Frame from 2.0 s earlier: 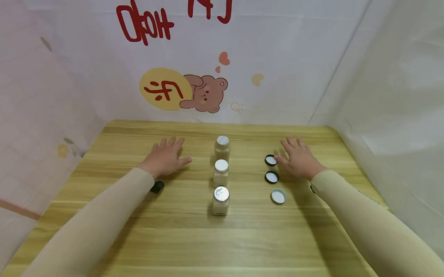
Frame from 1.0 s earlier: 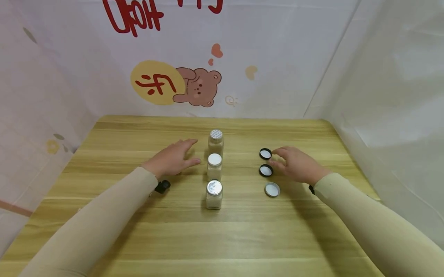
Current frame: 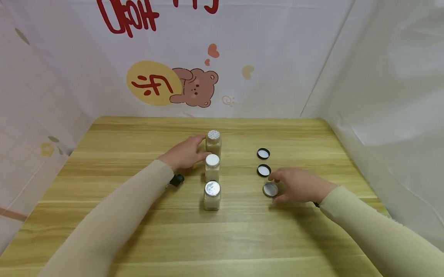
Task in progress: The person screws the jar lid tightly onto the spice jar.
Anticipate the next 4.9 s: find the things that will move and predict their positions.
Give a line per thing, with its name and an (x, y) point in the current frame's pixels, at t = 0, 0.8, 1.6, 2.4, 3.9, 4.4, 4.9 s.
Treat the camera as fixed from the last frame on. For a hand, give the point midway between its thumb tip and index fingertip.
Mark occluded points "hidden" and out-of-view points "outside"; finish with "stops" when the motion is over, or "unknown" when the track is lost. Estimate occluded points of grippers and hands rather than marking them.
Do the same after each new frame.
silver metal jar lid: (271, 189) (270, 189) (267, 184) (248, 156) (228, 139) stops
right hand: (273, 194) (273, 195) (271, 189) (250, 160) (230, 142) stops

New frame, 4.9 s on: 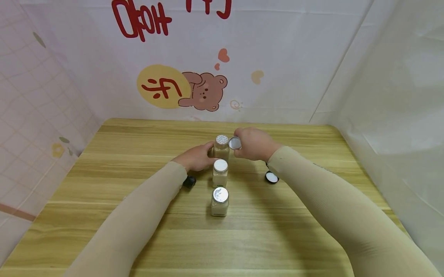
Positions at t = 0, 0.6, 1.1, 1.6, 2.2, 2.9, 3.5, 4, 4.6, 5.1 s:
silver metal jar lid: (235, 143) (235, 143) (234, 140) (231, 139) (226, 139) (225, 138) stops
right hand: (238, 147) (237, 147) (234, 144) (230, 143) (226, 142) (224, 142) stops

